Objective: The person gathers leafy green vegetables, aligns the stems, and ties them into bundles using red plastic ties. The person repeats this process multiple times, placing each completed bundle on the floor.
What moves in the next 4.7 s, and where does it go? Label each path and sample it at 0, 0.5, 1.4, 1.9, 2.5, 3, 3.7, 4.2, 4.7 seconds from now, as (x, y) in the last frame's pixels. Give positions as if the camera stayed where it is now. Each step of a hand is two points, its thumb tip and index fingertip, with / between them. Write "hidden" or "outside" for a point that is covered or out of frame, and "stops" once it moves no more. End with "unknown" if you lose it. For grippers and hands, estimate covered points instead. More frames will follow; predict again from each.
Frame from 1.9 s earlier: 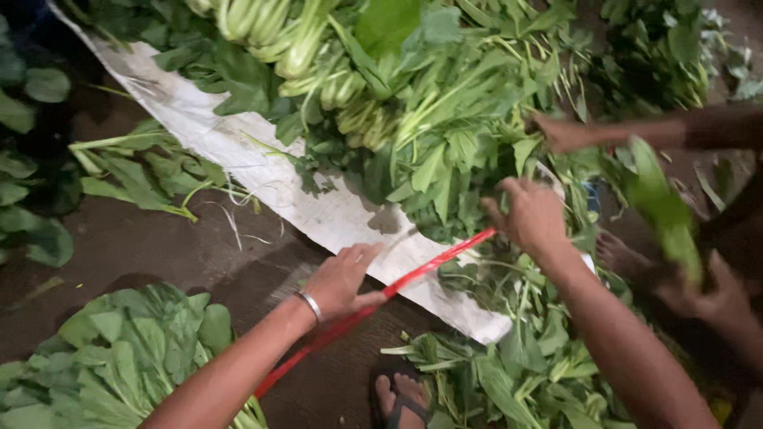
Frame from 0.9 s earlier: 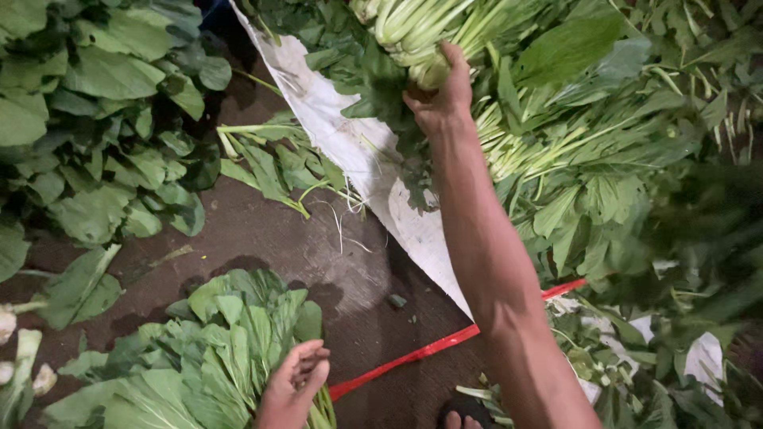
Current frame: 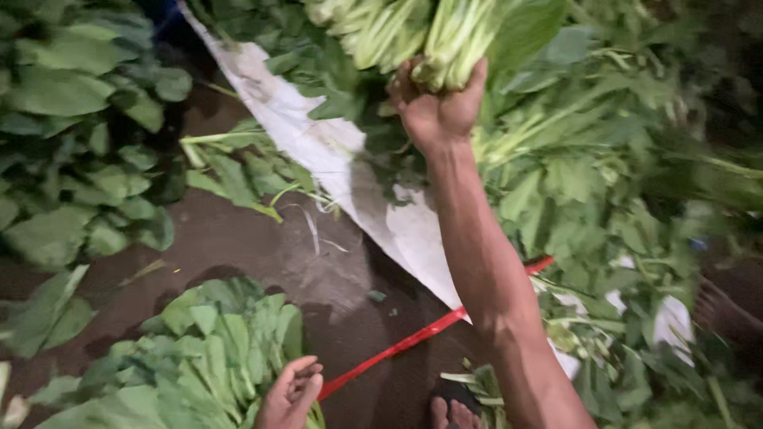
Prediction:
bunch of leafy greens: (465, 30) outside (460, 233) (384, 235) (376, 264) stops
slender leafy green stalk: hidden hidden hidden hidden (424, 229) (480, 259) (443, 314) (412, 314) (319, 283)
left hand: (315, 381)/(311, 361) (345, 292)/(340, 279) (509, 324)/(505, 291) (399, 298)/(374, 259) (360, 304)/(336, 279) (443, 311)/(444, 295) (485, 371)/(482, 334) (468, 365)/(464, 343) (347, 312)/(338, 301)
right hand: (487, 59)/(431, 48) outside/(474, 4) (456, 383)/(492, 336) (385, 343)/(389, 298) (434, 235)/(442, 216) (516, 286)/(521, 266) (493, 405)/(508, 387) (492, 412)/(505, 407) (516, 375)/(533, 354)

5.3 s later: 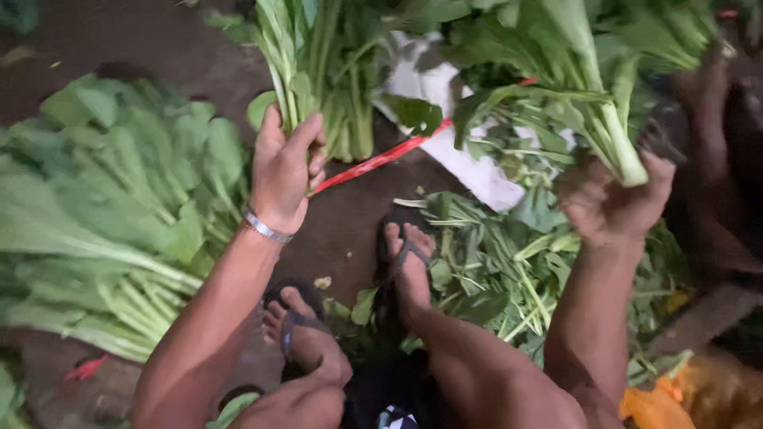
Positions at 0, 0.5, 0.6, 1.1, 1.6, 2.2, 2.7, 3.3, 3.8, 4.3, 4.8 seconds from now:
slender leafy green stalk: (284, 54) (365, 105) (388, 107) (439, 121) (457, 112) (446, 105) (350, 75) (269, 63) (148, 258) hidden hidden
long leafy green stalk: (584, 77) (430, 117) (424, 111) (528, 107) (567, 135) hidden hidden hidden hidden hidden hidden
leafy mustard green plant: hidden hidden hidden hidden hidden hidden hidden hidden hidden (357, 76) (448, 115)
left hand: (316, 118)/(307, 113) (401, 180)/(388, 168) (414, 186)/(407, 165) (462, 201)/(457, 202) (469, 199)/(466, 201) (474, 165)/(481, 180) (389, 139)/(396, 131) (301, 148)/(302, 115) (213, 318)/(241, 314) (207, 270)/(157, 255) (405, 161)/(408, 143)
right hand: (632, 160)/(590, 148) (437, 215)/(452, 176) (429, 215)/(447, 178) (482, 217)/(516, 193) (497, 250)/(551, 228) (480, 226)/(506, 234) (488, 208)/(472, 192) (447, 95)/(420, 64) (321, 160)/(332, 124) (352, 148)/(363, 127) (471, 186)/(467, 157)

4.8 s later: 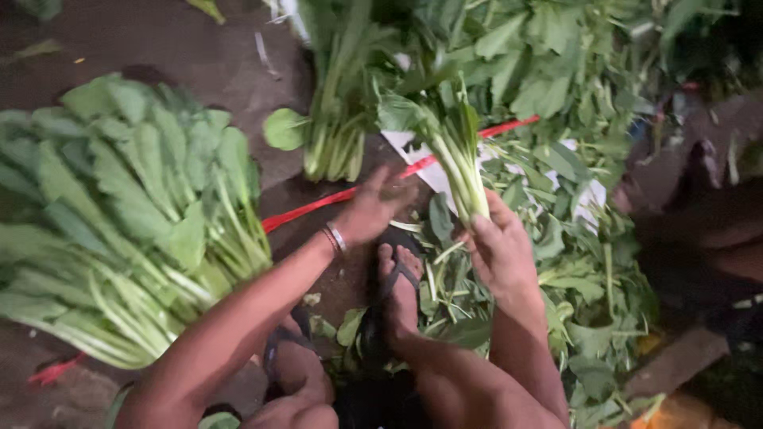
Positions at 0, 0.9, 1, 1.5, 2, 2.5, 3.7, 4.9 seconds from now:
leafy mustard green plant: (453, 149) (475, 161) (480, 162) (466, 159) (450, 153) (412, 157) (165, 146) (118, 242)
left hand: (408, 189)/(410, 172) (440, 214)/(447, 205) (438, 213)/(446, 206) (438, 217)/(438, 195) (409, 175)/(439, 188) (403, 218)/(414, 211) (196, 170)/(178, 166) (290, 192)/(260, 165)
right hand: (470, 215)/(467, 189) (451, 238)/(482, 216) (446, 236)/(479, 211) (431, 249)/(431, 234) (493, 271)/(509, 227) (426, 215)/(423, 213) (489, 213)/(472, 207) (343, 155)/(346, 143)

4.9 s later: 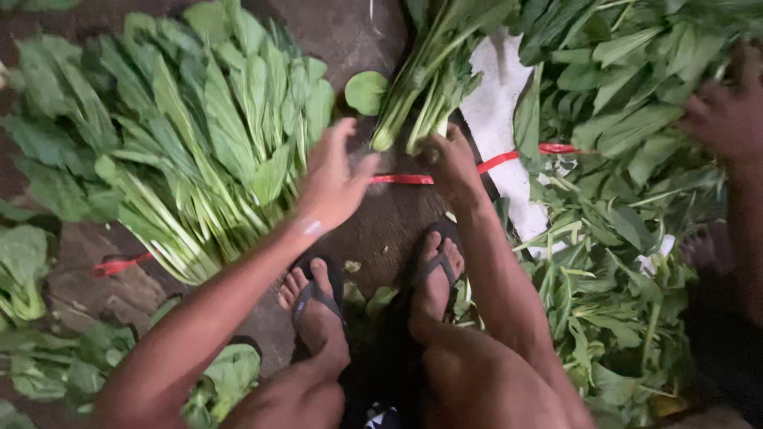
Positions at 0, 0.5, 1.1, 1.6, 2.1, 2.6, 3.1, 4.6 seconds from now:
thick-stemmed leafy greens: (451, 83) (442, 81) (470, 111) (530, 152) (564, 147) (612, 172) (258, 136) (222, 138)
pale-stemmed leafy green plant: (411, 77) (411, 77) (411, 77) (411, 77) (411, 77) (411, 77) (411, 77) (462, 113)
left hand: (366, 159)/(343, 126) (447, 153)/(455, 148) (468, 201)/(466, 178) (448, 183)/(458, 169) (448, 187)/(448, 178) (439, 309)/(443, 284) (216, 257)/(186, 211) (450, 178)/(435, 159)
right hand: (422, 135)/(426, 124) (464, 169)/(471, 160) (488, 238)/(497, 214) (463, 202)/(468, 189) (460, 201)/(475, 184) (540, 186)/(588, 156) (243, 274)/(235, 190) (431, 223)/(456, 185)

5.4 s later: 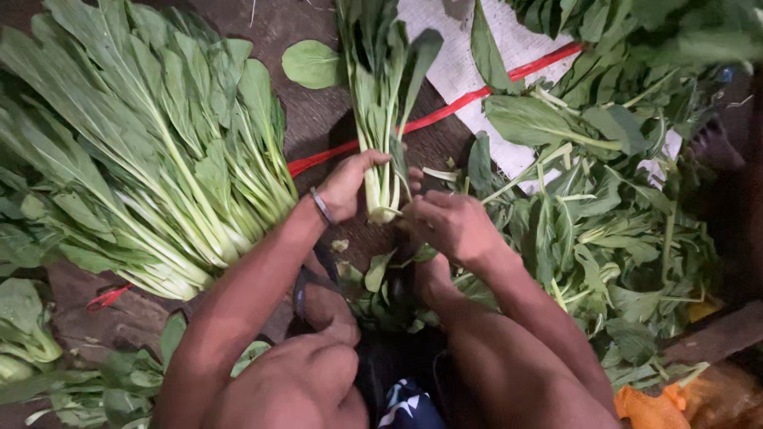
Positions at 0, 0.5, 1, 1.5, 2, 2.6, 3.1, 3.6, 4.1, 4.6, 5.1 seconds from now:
red plastic tie: (343, 149) (343, 149) (343, 149) (343, 149) (343, 149) (343, 149) (343, 149) (343, 149) (343, 149) (382, 132) (393, 145)
pale-stemmed leafy green plant: (381, 107) (358, 85) (390, 121) (396, 130) (431, 56) (73, 161) (98, 209) (118, 173) hidden hidden hidden
oval green leaf: (312, 64) (303, 78) (311, 74) (309, 72) (283, 73) (283, 73) (283, 73) (283, 73) (324, 100) hidden hidden
left hand: (383, 155)/(408, 145) (389, 147)/(408, 91) (393, 185)/(416, 177) (370, 196)/(409, 199) (391, 196)/(371, 139) (155, 225)/(113, 217) (186, 225)/(116, 218) (239, 212)/(220, 168) (303, 202)/(307, 166) (318, 174)/(313, 145) (328, 191)/(326, 174)
right hand: (410, 225)/(411, 216) (469, 257)/(482, 199) (460, 200)/(466, 174) (559, 174)/(554, 174) (448, 262)/(429, 246) (437, 231)/(414, 221) (440, 271)/(426, 248) (554, 185)/(542, 154) (386, 109)/(372, 94) (523, 75)/(531, 40) outside

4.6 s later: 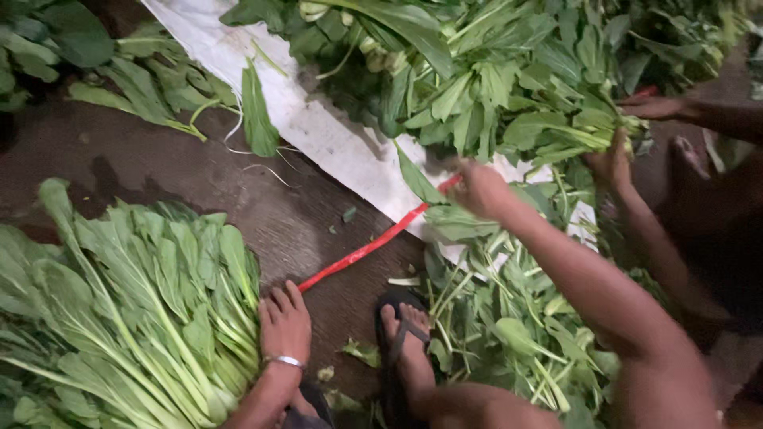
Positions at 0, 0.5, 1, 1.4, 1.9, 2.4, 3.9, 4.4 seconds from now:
handful of leafy greens: hidden (396, 13) outside (471, 35) (485, 126) (404, 145) stops
narrow leafy green plant: hidden hidden hidden hidden (498, 128) (416, 119) (323, 185) (305, 185)
left hand: (295, 308)/(287, 282) (307, 322)/(302, 306) (323, 321)/(309, 296) (330, 306)/(314, 281) (404, 239)/(394, 222) (399, 195)/(381, 189) (344, 231)/(342, 224) (329, 235)/(357, 235)
right hand: (448, 194)/(445, 169) (363, 35)/(367, 34) outside (490, 83)/(463, 76) (475, 185)/(477, 179) (430, 175)/(433, 163) (374, 298)/(385, 279) (355, 275)/(366, 251)

